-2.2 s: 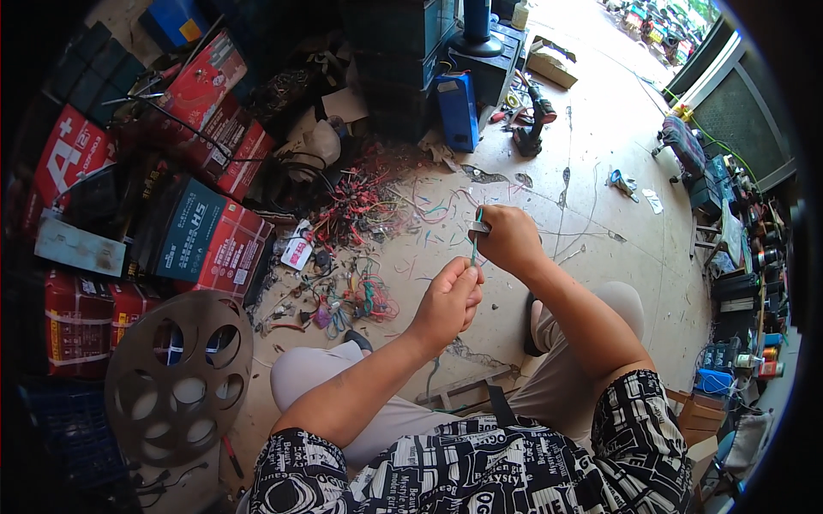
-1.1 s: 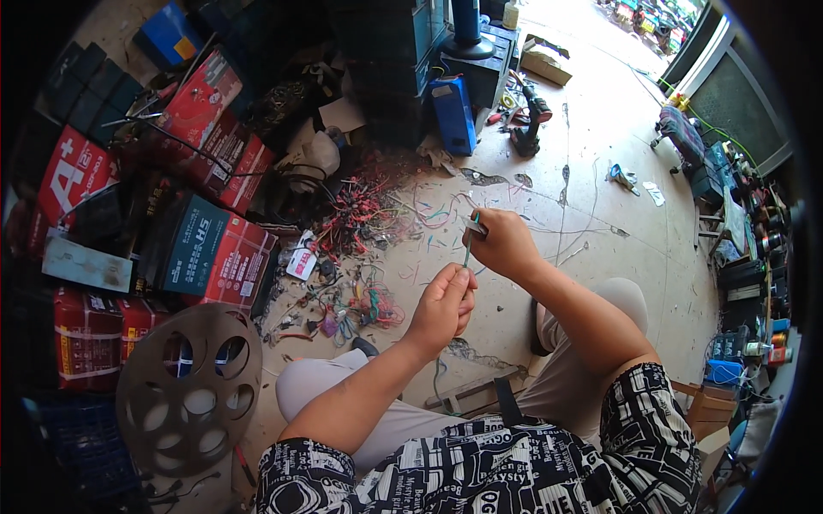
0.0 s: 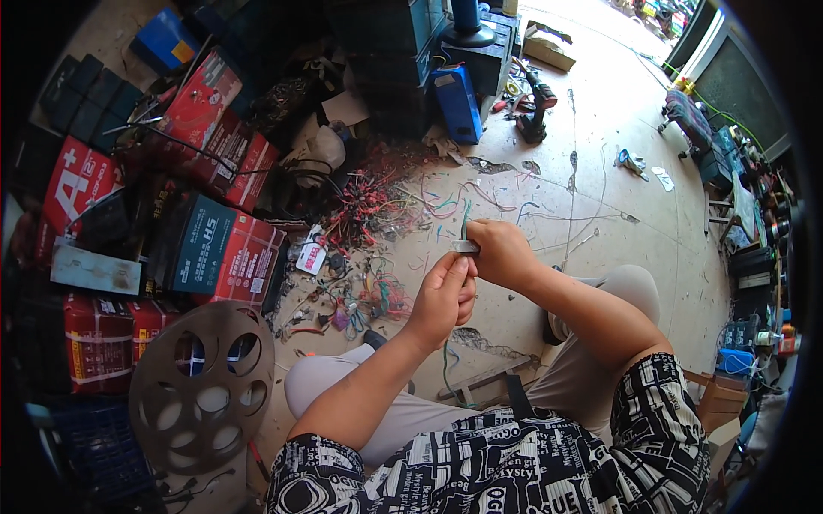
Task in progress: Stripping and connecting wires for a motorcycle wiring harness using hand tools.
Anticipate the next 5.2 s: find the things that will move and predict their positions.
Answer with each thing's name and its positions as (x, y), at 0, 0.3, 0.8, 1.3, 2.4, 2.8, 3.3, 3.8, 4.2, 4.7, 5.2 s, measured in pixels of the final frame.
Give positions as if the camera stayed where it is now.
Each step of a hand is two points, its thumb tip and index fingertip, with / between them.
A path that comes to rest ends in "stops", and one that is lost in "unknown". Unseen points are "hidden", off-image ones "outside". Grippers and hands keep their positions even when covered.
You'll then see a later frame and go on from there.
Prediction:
red and black utility knife: (486, 245) (499, 233) (505, 204) (494, 246) (493, 240) (524, 186) (511, 226) (513, 223) (509, 223) (515, 252) (497, 282)
green insulated wire: (460, 263) (467, 261) (454, 264) (459, 267) (462, 263) (469, 262) (463, 243) (466, 219) (473, 215) (472, 233) (474, 262)
left hand: (463, 260)/(472, 275) (470, 257)/(479, 271) (460, 264)/(470, 276) (467, 266)/(475, 270) (469, 265)/(476, 275) (474, 272)/(480, 279) (461, 258)/(472, 265) (463, 230)/(471, 235) (468, 229)/(477, 235) (471, 234)/(478, 238) (486, 247)/(485, 246)
right hand: (465, 255)/(474, 246) (475, 238)/(482, 233) (488, 203)/(497, 202) (471, 260)/(477, 250) (470, 248)/(476, 240) (503, 183)/(510, 186) (485, 188)/(474, 194) (488, 188)/(479, 194) (496, 184)/(487, 191) (502, 203)/(490, 203) (485, 235)/(486, 241)

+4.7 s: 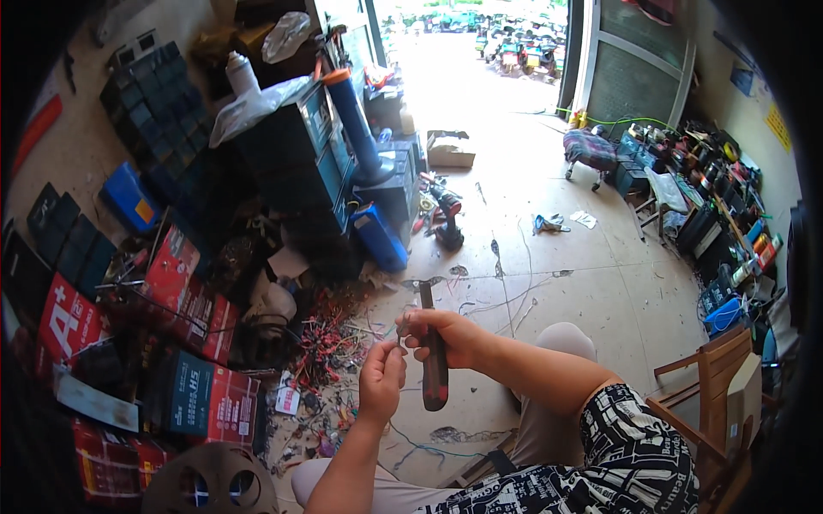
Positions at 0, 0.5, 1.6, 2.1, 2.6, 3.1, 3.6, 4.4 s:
red and black utility knife: (433, 353) (434, 380) hidden (511, 317) (589, 281) (415, 361) (405, 419) (438, 348)
green insulated wire: (396, 350) (408, 371) (443, 421) (430, 371) (485, 362) (364, 392) (344, 420) (429, 383)
left hand: (397, 351)/(403, 351) (410, 356)/(410, 356) (453, 397)/(450, 396) (287, 424)/(307, 425) (194, 455)/(214, 461) (225, 385)/(245, 392) (239, 366)/(251, 368) (432, 382)/(429, 376)
right hand: (411, 320)/(403, 323) (412, 347)/(414, 351) (441, 338)/(443, 339) (482, 295)/(484, 291) (562, 260)/(561, 261) (411, 366)/(398, 353) (398, 420)/(384, 416) (415, 310)/(406, 312)

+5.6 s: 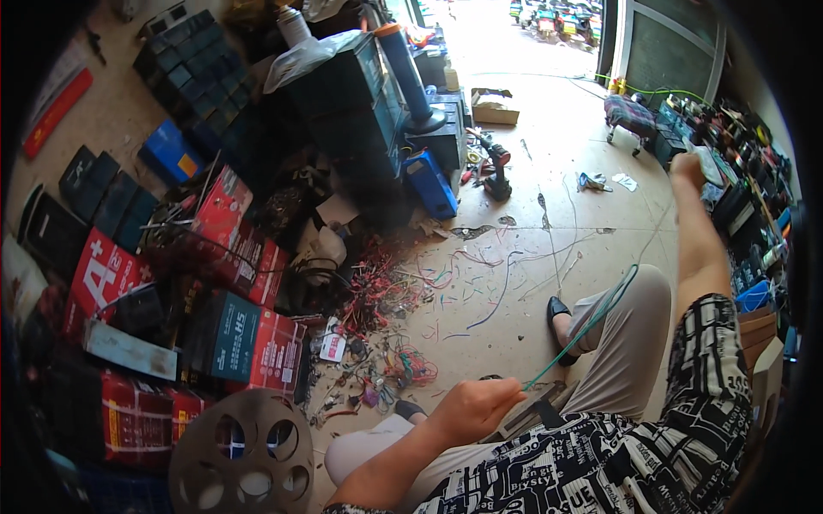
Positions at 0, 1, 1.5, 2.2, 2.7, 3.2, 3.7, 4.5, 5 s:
red and black utility knife: hidden (635, 120) (560, 152) (542, 269) (541, 276) (545, 293) (537, 302) (526, 376) (527, 377)
green insulated wire: (617, 290) (602, 256) (532, 286) (521, 322) (536, 318) (529, 327) (521, 324) (496, 350) (501, 350)
left hand: (521, 386)/(510, 387) (470, 315)/(471, 301) (516, 324)/(522, 319) (515, 329)/(524, 332) (521, 341)/(539, 347) (525, 371)/(530, 369) (509, 379)/(519, 375) (494, 378)/(499, 380) (498, 380)/(504, 382)
right hand: (683, 154)/(684, 157) (624, 63)/(617, 67) (547, 92)/(541, 96) (550, 220)/(538, 222) (561, 228)/(549, 227) (551, 252)/(538, 256) (533, 264)/(524, 270) (514, 380)/(514, 378) (503, 382)/(508, 382)

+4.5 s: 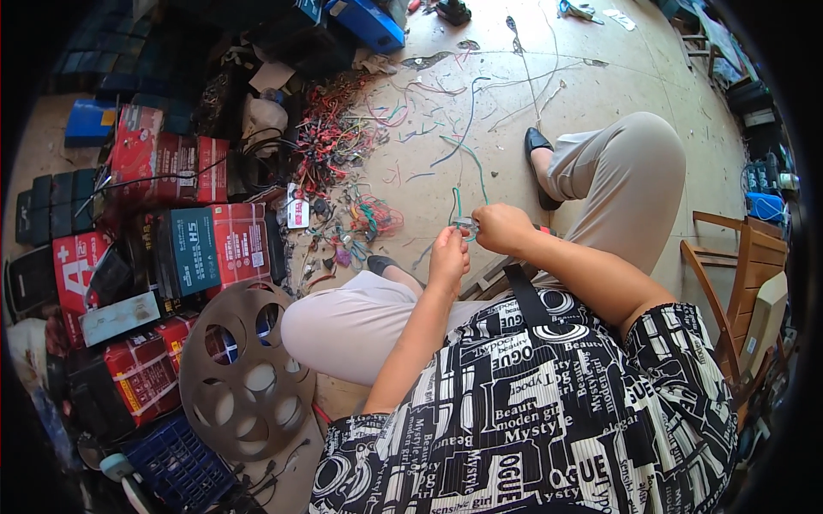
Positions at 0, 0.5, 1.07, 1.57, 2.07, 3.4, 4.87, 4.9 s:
right hand: (484, 232)/(485, 229) (472, 234)/(478, 233) (473, 222)/(473, 221) (474, 225)/(479, 221) (469, 236)/(475, 231) (481, 219)/(479, 218) (470, 221)/(476, 215) (471, 221)/(476, 216)

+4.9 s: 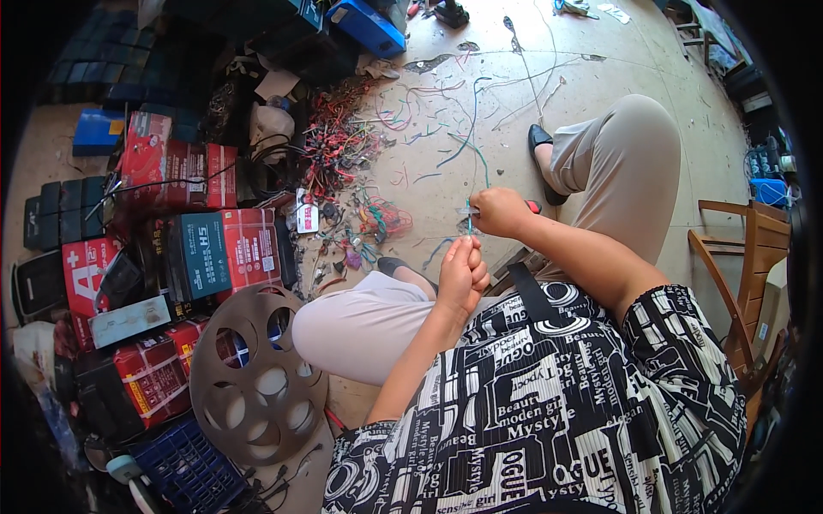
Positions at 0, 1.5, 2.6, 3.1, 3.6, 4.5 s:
red and black utility knife: (502, 208) (482, 186) (468, 201) (451, 205) (406, 78) (413, 110)
green insulated wire: (471, 200) (465, 198) (428, 195) (372, 243) (434, 152) (384, 138)
left hand: (466, 238)/(474, 245) (452, 208)/(467, 212) (406, 238)/(415, 223) (284, 238)/(298, 222) (429, 165)/(429, 154) (379, 127)/(381, 115)
right hand: (476, 217)/(481, 212) (465, 151)/(464, 176) (447, 162)/(431, 173) (419, 217)/(419, 233) (377, 84)/(381, 95) (395, 116)/(402, 110)

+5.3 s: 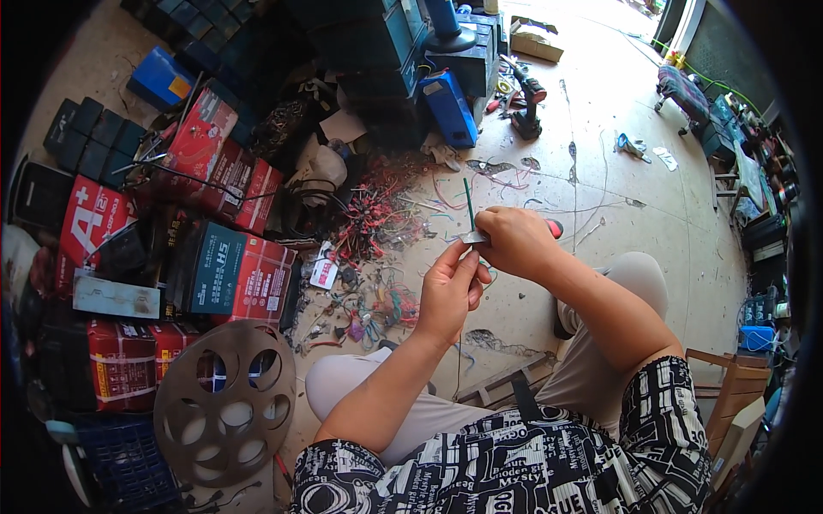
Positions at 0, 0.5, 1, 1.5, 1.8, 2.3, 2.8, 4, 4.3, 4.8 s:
red and black utility knife: (512, 234) (509, 230) (507, 232) (515, 229) (517, 224) (521, 222) (518, 235) (501, 223) (516, 206) (500, 210)
green insulated wire: (469, 263) (470, 269) (472, 271) (480, 271) (482, 269) (488, 276) (474, 271) (454, 275) (464, 278) (455, 285)
left hand: (475, 256)/(481, 244) (474, 260)/(481, 258) (474, 265)/(482, 248) (483, 267)/(489, 250) (484, 267)/(487, 251) (491, 274)/(496, 258) (476, 264)/(475, 265) (452, 271)/(457, 279) (460, 280)/(465, 289) (455, 283)/(460, 291)
right hand: (482, 246)/(489, 236) (481, 237)/(485, 235) (480, 239)/(485, 234) (491, 234)/(492, 232) (496, 222)/(495, 222) (500, 219)/(499, 220) (489, 217)/(486, 224) (480, 234)/(474, 227) (491, 212)/(487, 202) (481, 209)/(476, 198)

